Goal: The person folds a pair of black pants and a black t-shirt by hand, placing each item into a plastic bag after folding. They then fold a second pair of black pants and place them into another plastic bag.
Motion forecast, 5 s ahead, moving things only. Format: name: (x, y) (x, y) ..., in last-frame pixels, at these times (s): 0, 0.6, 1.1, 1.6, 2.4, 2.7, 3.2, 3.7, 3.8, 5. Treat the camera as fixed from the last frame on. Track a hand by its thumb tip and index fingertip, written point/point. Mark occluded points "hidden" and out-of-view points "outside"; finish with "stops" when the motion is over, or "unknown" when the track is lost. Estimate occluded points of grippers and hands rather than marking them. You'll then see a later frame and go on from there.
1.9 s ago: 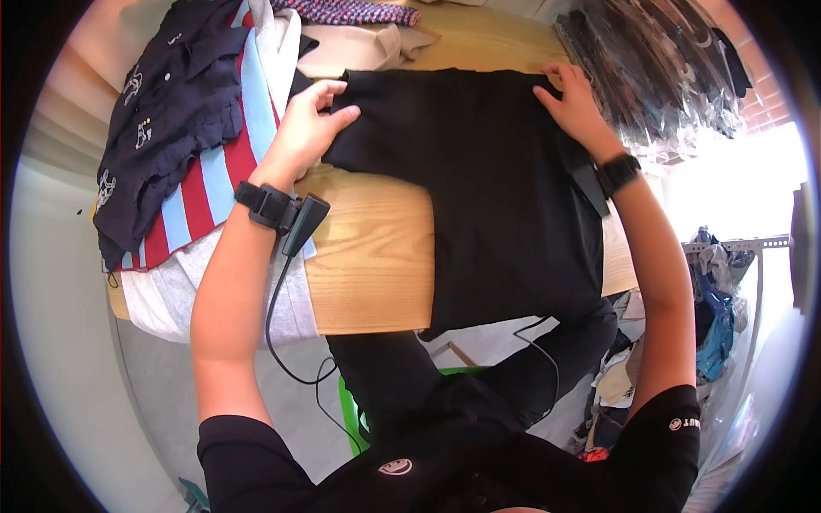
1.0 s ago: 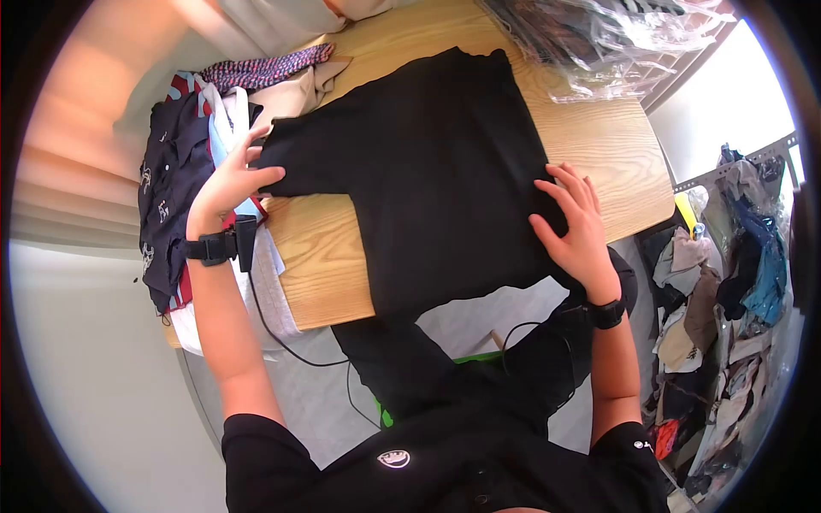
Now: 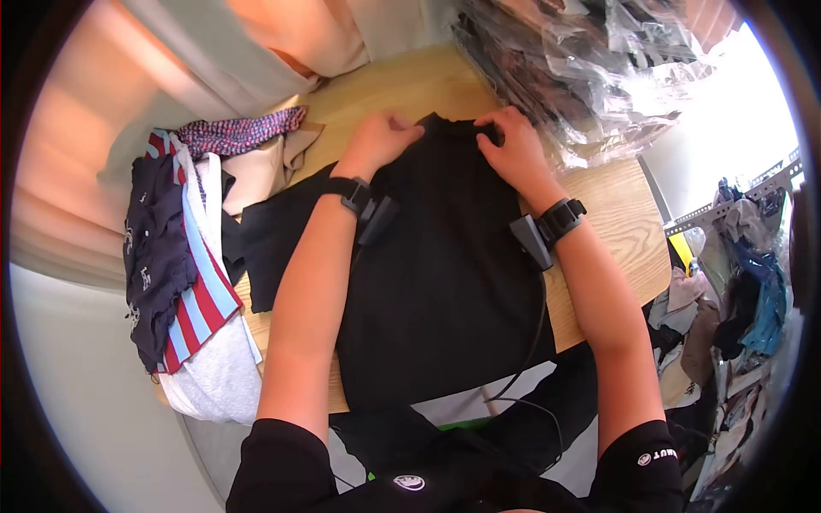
black t-shirt: (446, 250) (450, 252) (450, 251) (447, 258) (430, 282) (431, 283) (425, 313) (428, 328) (430, 333) (425, 319)
left hand: (417, 137)/(410, 134) (426, 116)/(417, 117) (417, 128)/(412, 121) (414, 123)/(405, 117) (387, 415)/(365, 393) (396, 406)/(386, 382) (391, 430)/(386, 417) (387, 436)/(385, 423) (386, 436)/(386, 423) (380, 443)/(383, 425)
right hand: (486, 135)/(485, 123) (488, 126)/(487, 111) (491, 127)/(491, 115) (446, 174)/(437, 142) (557, 373)/(565, 375) (517, 358)/(527, 334) (562, 378)/(568, 362) (542, 422)/(552, 376) (542, 423)/(554, 376) (570, 411)/(570, 401)

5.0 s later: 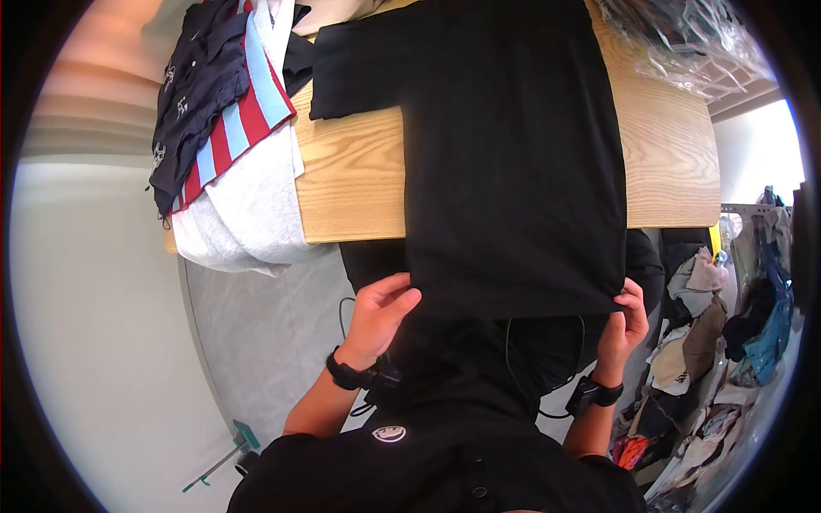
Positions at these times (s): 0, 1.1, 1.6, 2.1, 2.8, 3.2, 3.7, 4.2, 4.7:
black t-shirt: (511, 141) (509, 113) (507, 106) (527, 110) (519, 111) (524, 109) (519, 108) (519, 106) (513, 104)
left hand: (416, 293)/(424, 272) (318, 175)/(321, 157) (330, 86)/(328, 88) (506, 69)/(514, 34) (504, 92)/(503, 73) (510, 74)/(500, 66) (521, 93)/(519, 74) (504, 121)/(531, 88) (498, 123)/(526, 88)
right hand: (616, 308)/(616, 298) (591, 286)/(595, 267) (596, 279)/(598, 266) (596, 281)/(598, 268) (590, 280)/(590, 271) (549, 119)/(564, 76) (545, 95)/(541, 80) (522, 18)/(535, 11) (512, 5)/(529, 22)

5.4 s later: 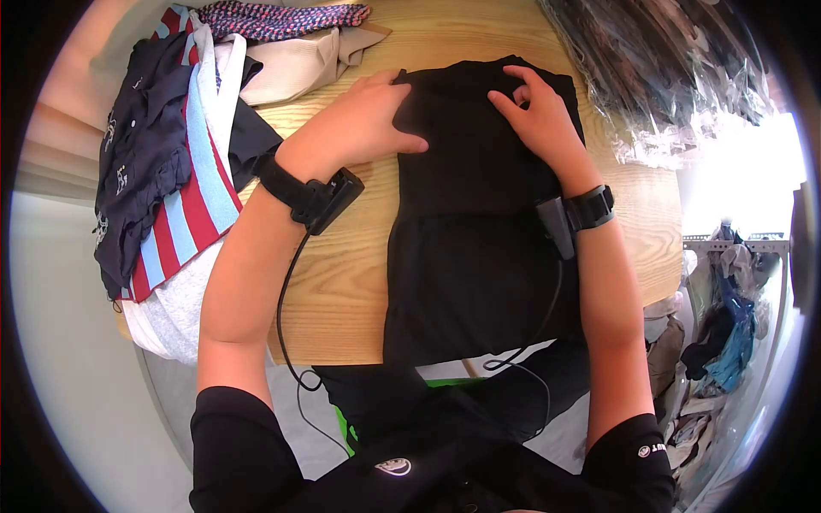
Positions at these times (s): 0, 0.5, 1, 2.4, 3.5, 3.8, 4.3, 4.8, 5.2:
black t-shirt: (485, 205) (484, 207) (483, 205) (490, 222) (502, 355) (507, 276) (494, 255) (489, 268) (516, 235)
left hand: (420, 143)/(407, 82) (420, 144)/(414, 78) (413, 139)/(403, 76) (387, 283)/(355, 273) (391, 509)/(385, 496) (425, 256)/(412, 221) (398, 213)/(388, 218) (425, 386)/(398, 349) (459, 339)/(430, 316)
right hand: (497, 92)/(508, 72) (503, 88)/(502, 72) (510, 83)/(514, 68) (552, 102)/(558, 67) (612, 468)/(607, 459) (632, 241)/(621, 227) (611, 202)/(604, 206) (582, 344)/(596, 327) (619, 295)/(626, 283)

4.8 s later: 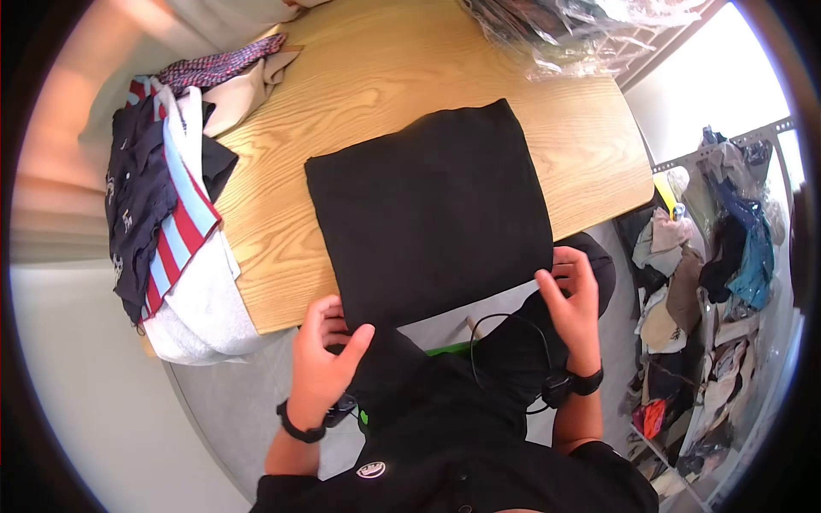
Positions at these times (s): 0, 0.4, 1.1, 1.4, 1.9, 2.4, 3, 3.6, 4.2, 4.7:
black t-shirt: (430, 215) (443, 178) (422, 141) (421, 143) (434, 155) (434, 155) (445, 196) (492, 260) (448, 299) (448, 289)
clear plastic bag: hidden hidden (785, 296) (783, 295) (740, 301) (285, 184) (227, 202) (271, 221) (417, 154) (427, 154)
left hand: (373, 328)/(346, 297) (390, 275)/(361, 260) (376, 236)/(355, 243) (375, 236)/(355, 244) (400, 240)/(388, 209) (415, 301)/(403, 259) (435, 320)/(451, 305) (313, 279)/(308, 244) (347, 290)/(376, 271) (352, 307)/(347, 292)
right hand: (543, 270)/(555, 250) (558, 204)/(566, 192) (784, 215)/(792, 206) (779, 215)/(791, 202) (645, 313)/(649, 305) (377, 377)/(357, 372) (483, 324)/(471, 310) (535, 307)/(515, 291) (533, 306)/(510, 291) (525, 308)/(502, 293)

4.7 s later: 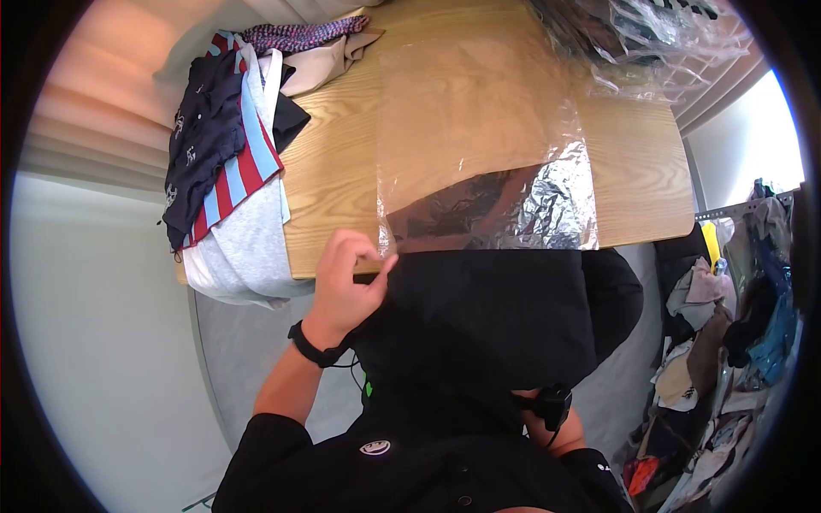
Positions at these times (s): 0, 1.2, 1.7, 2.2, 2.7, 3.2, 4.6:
black t-shirt: (481, 282) (516, 263) (522, 265) (528, 268) (518, 265) (506, 260) (481, 164)
clear plastic bag: (481, 141) (466, 138) (454, 137) (449, 139) (451, 137) stops
left hand: (385, 266)/(384, 249) (457, 286)/(451, 248) (432, 271)/(416, 232) (448, 284)/(431, 225) (432, 265)/(401, 208) (454, 291)/(450, 244) (450, 287)/(453, 246)
right hand: (547, 311)/(528, 292) (536, 294)/(513, 280) (530, 298)/(506, 286) (532, 306)/(507, 295) (542, 335)/(521, 320) (517, 349)/(511, 309) (478, 218)/(475, 192)

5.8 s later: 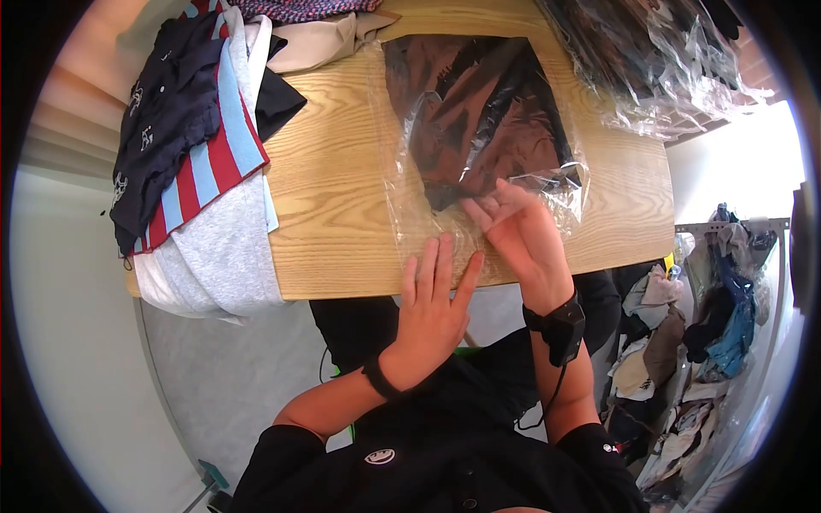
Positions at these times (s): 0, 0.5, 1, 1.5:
black t-shirt: (475, 115) (476, 125) (483, 174) (495, 195)
clear plastic bag: (481, 151) (488, 155) (490, 200) (502, 218)
left hand: (462, 303)/(480, 253) (460, 303)/(478, 274) (468, 364)/(481, 361) (483, 370)/(516, 372)
right hand: (509, 184)/(503, 182) (549, 247)/(538, 238) (524, 349)/(491, 289) (563, 320)/(543, 291)

